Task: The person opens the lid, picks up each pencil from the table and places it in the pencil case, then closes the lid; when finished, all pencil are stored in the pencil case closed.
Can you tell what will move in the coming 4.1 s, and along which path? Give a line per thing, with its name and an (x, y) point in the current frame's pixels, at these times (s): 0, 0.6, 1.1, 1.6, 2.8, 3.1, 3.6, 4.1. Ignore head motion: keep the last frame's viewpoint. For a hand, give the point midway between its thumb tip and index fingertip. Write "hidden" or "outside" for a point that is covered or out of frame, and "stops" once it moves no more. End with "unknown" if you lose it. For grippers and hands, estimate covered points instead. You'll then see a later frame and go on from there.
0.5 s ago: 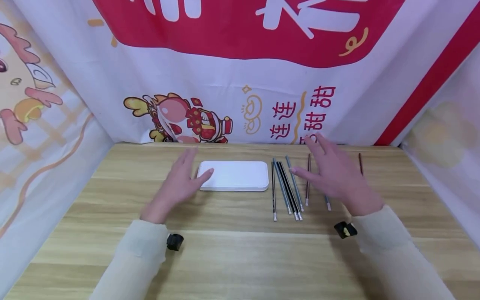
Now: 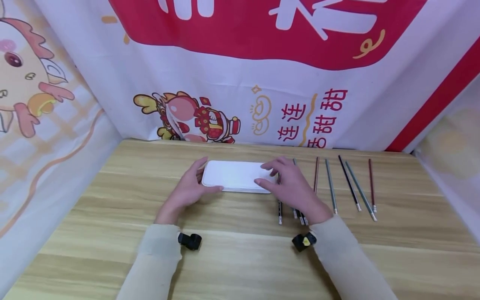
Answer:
right hand: (255, 174) (244, 182) (242, 182) (238, 178) (234, 182) (235, 182) (230, 177) (229, 182)

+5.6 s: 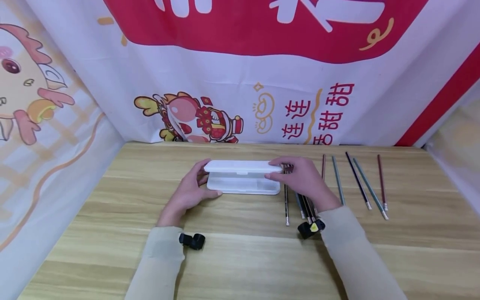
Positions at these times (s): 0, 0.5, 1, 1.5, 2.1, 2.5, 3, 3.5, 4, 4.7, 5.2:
right hand: (264, 170) (271, 140) (271, 139) (287, 141) (343, 166) (373, 185) (386, 195) (385, 200) stops

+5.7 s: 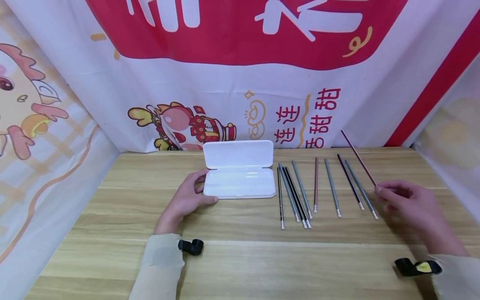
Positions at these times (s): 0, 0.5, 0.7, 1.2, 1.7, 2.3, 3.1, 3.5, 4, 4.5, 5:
red pencil: (360, 160) (355, 158) (348, 158) (313, 157) (270, 167) (242, 175) (238, 181) (237, 182) (236, 182) hidden hidden
right hand: (371, 187) (367, 185) (362, 184) (330, 175) (296, 178) (268, 176) (261, 180) (259, 181) (259, 182) (260, 177) (273, 170)

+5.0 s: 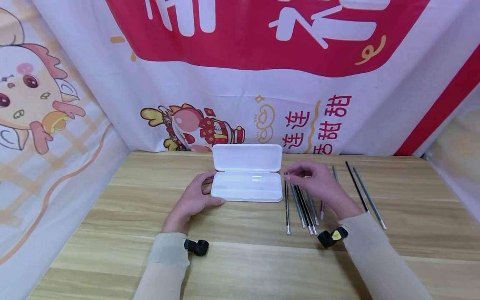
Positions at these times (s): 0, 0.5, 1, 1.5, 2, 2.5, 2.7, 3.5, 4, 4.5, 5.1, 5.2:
teal pencil: (369, 197) (369, 197) (369, 197) (369, 197) (369, 197) (369, 197) (369, 197) (367, 194) (368, 194) (366, 191) (370, 185) (371, 183)
right hand: (281, 173) (297, 178) (316, 188) (341, 198) (369, 205) (375, 211) (375, 213) (375, 217) (376, 218) (377, 217) (379, 211) (379, 209)

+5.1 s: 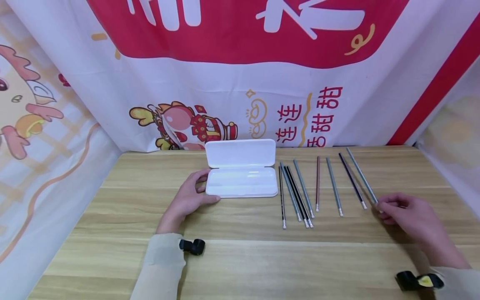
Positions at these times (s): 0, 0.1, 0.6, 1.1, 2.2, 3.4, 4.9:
teal pencil: (363, 178) (364, 176) (361, 167) (341, 164) (261, 165) (241, 178) (240, 181)
right hand: (373, 201) (373, 200) (369, 195) (357, 189) (287, 171) (263, 175) (262, 177)

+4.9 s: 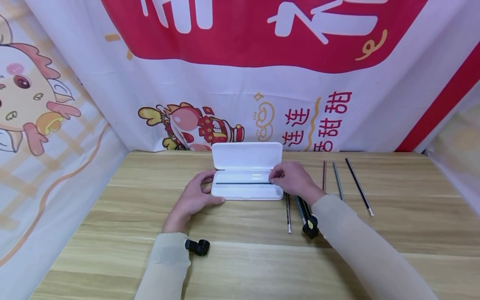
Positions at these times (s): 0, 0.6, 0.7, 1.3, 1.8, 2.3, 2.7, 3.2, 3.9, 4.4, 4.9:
right hand: (267, 180) (269, 179) (270, 178) (288, 180) (300, 184) (326, 194) (343, 198) (357, 202) (364, 201) (361, 205) (362, 207)

